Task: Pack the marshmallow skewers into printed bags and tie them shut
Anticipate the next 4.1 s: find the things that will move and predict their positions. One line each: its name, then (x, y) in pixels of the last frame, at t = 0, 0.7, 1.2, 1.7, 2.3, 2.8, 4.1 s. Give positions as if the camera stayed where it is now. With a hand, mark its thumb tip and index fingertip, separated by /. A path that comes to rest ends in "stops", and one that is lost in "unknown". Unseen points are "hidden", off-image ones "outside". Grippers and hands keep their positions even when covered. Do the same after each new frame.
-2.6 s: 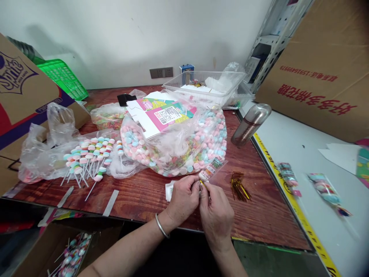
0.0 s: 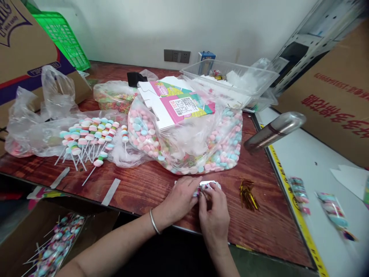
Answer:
printed clear candy bag: (199, 189) (203, 190) (232, 191) (196, 184) (184, 185) (181, 185) (49, 178)
left hand: (197, 196)/(204, 179) (198, 197)/(206, 185) (202, 202)/(206, 185) (202, 181)/(194, 173) (182, 177)/(180, 179) (180, 178)/(178, 182) (46, 170)/(50, 178)
right hand: (203, 193)/(205, 188) (202, 191)/(207, 191) (242, 195)/(241, 197) (216, 194)/(215, 195) (214, 205)/(209, 209) (201, 199)/(203, 190) (102, 158)/(108, 164)

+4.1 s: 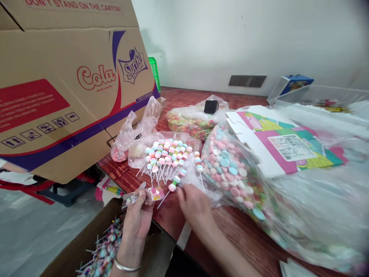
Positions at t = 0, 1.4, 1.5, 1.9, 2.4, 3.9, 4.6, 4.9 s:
marshmallow skewer with green candy: (175, 183) hidden hidden outside outside outside outside outside
printed clear candy bag: (142, 197) (253, 230) (267, 242) outside outside outside outside outside
left hand: (144, 190)/(142, 197) (257, 225)/(243, 217) (277, 239)/(259, 227) (340, 274)/(331, 269) (354, 276)/(330, 269) outside outside outside

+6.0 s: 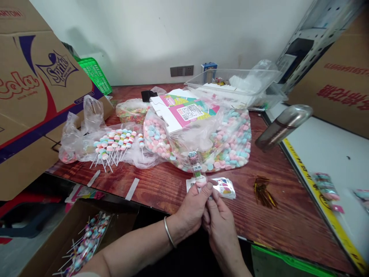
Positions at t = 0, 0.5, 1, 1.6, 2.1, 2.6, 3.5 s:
marshmallow skewer with green candy: (198, 174) (201, 173) (206, 174) (205, 174) (218, 178) (220, 179) (236, 187)
printed clear candy bag: (197, 170) (200, 170) (205, 171) (205, 172) (220, 176) (222, 178) (239, 187)
gold twist tie: hidden hidden hidden hidden hidden (269, 191) (222, 192)
left hand: (211, 181)/(215, 186) (214, 188)/(223, 187) (216, 193)/(224, 190) (210, 183)/(212, 188) (213, 185)/(212, 184) (209, 184)/(210, 186) (219, 193)/(226, 191)
right hand: (207, 193)/(202, 190) (210, 192)/(205, 194) (217, 197)/(213, 204) (280, 198)/(275, 195) (279, 195)/(275, 195) (277, 192)/(271, 187) (222, 193)/(218, 195)

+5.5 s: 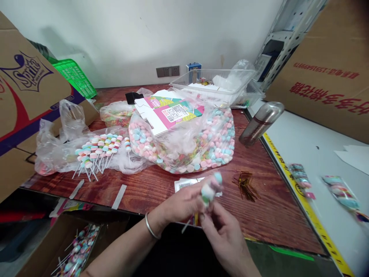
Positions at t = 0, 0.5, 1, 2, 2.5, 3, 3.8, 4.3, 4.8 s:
marshmallow skewer with green candy: (209, 192) (116, 216) hidden hidden hidden hidden hidden hidden hidden
printed clear candy bag: (210, 189) (118, 215) hidden hidden hidden hidden hidden hidden hidden
printed clear candy bag: hidden hidden hidden (203, 185) (207, 186) (211, 188) (201, 206) (188, 191) (183, 187)
left hand: (210, 208)/(226, 203) (123, 218)/(127, 221) unknown
right hand: (202, 208)/(201, 212) (191, 191)/(191, 189) (189, 186)/(191, 188) (215, 179)/(212, 179) (223, 182)/(221, 176) (222, 180)/(222, 179) (213, 203)/(213, 200) (203, 198)/(203, 194) (198, 192)/(200, 190)

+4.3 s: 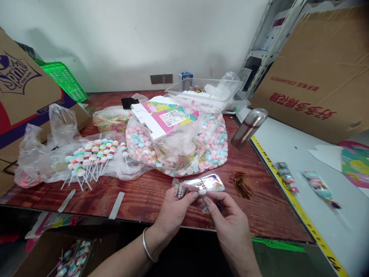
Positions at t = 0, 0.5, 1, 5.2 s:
printed clear candy bag: (191, 192) (186, 189) (175, 182) (169, 173)
left hand: (199, 190)/(198, 188) (187, 183)/(181, 187) (171, 175)/(173, 179) (174, 166)/(174, 172)
right hand: (206, 198)/(205, 194) (201, 192)/(202, 190) (192, 198)/(198, 185) (203, 223)/(199, 217)

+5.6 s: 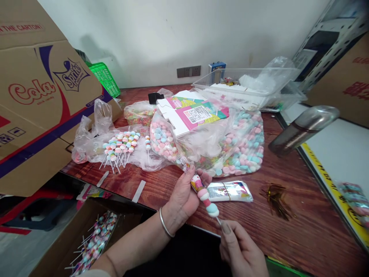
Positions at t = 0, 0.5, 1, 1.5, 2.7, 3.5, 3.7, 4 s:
printed clear candy bag: (190, 173) (195, 172) (195, 171) (196, 173) (202, 176) (198, 174) (204, 180) (206, 177)
marshmallow skewer with red candy: (206, 199) (208, 197) (208, 197) (210, 195) (210, 195) (207, 193) (209, 192) (206, 181)
left hand: (194, 165)/(195, 170) (199, 165)/(200, 171) (198, 163)/(202, 171) (200, 165)/(204, 173) (206, 167)/(210, 174) (204, 164)/(202, 169) (210, 167)/(210, 178) (215, 173)/(215, 182)
right hand: (220, 225)/(215, 226) (219, 223)/(217, 224) (221, 212)/(217, 226) (220, 218)/(218, 222) (219, 212)/(217, 220) (218, 212)/(216, 221) (217, 211)/(214, 213) (220, 212)/(214, 210)

